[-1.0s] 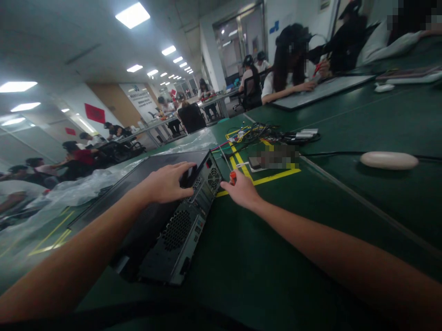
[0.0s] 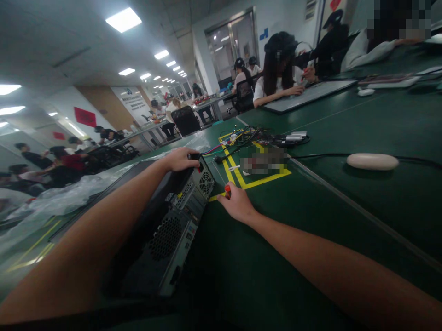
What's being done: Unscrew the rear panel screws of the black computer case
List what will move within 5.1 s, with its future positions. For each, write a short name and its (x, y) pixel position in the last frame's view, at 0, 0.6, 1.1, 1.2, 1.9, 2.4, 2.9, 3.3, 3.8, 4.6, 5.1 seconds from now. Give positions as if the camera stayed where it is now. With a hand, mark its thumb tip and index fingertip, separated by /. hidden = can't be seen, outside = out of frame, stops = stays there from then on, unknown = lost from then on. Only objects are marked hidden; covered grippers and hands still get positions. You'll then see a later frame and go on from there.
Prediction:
screwdriver with orange and black handle: (227, 190) (222, 190) (223, 212) (220, 218) (216, 216) (215, 217) (215, 218) (212, 220) (208, 226) stops
right hand: (219, 197)/(226, 195) (220, 195)/(221, 190) (223, 217)/(220, 210) (221, 223)/(219, 217) (217, 221)/(212, 216) (218, 222)/(211, 217) (217, 224)/(210, 219) (212, 225)/(209, 221) (201, 237)/(210, 230) (204, 237)/(212, 229) (206, 231)/(208, 229)

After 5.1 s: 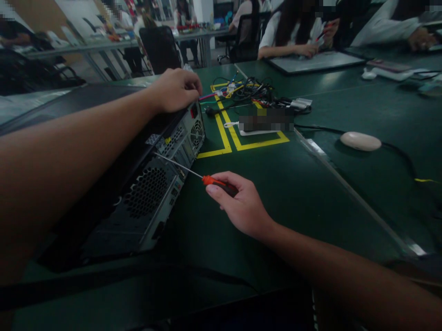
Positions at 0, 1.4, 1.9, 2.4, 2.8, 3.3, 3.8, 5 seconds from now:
right hand: (203, 187)/(203, 185) (204, 183)/(205, 186) (204, 192)/(212, 185) (203, 191)/(212, 186) (203, 191)/(213, 186) (202, 191)/(211, 186) (205, 182)/(206, 188) (203, 192)/(213, 186)

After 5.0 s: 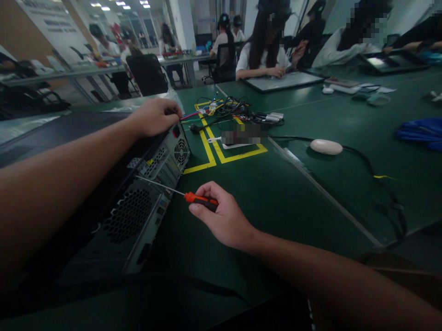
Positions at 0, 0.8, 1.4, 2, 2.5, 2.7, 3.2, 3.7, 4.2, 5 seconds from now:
right hand: (185, 207)/(195, 201) (186, 207)/(195, 201) (184, 204)/(193, 203) (181, 210)/(194, 201) (183, 210)/(194, 203) (183, 210)/(194, 203) (184, 208)/(194, 202) (186, 198)/(189, 203) (188, 209)/(196, 201) (188, 202)/(192, 202)

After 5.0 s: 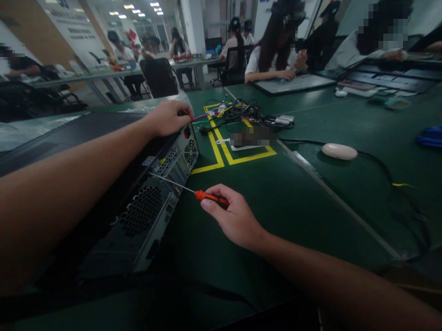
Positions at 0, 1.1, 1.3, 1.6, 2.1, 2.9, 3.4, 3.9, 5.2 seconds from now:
right hand: (198, 201)/(201, 202) (198, 207)/(204, 200) (199, 204)/(203, 200) (201, 199)/(200, 200) (200, 206)/(206, 201) (199, 206)/(205, 201) (198, 203)/(200, 202) (196, 212)/(205, 200) (196, 209)/(204, 202)

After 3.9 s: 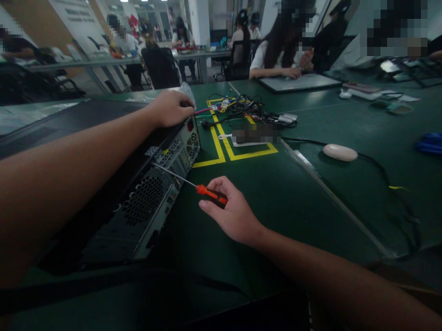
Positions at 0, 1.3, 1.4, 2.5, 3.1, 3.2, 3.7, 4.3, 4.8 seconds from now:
right hand: (197, 204)/(206, 194) (197, 202)/(205, 195) (197, 201)/(206, 194) (197, 204)/(207, 195) (198, 202)/(206, 194) (198, 202)/(206, 194) (198, 201)/(206, 194) (197, 199)/(205, 195) (200, 193)/(199, 195)

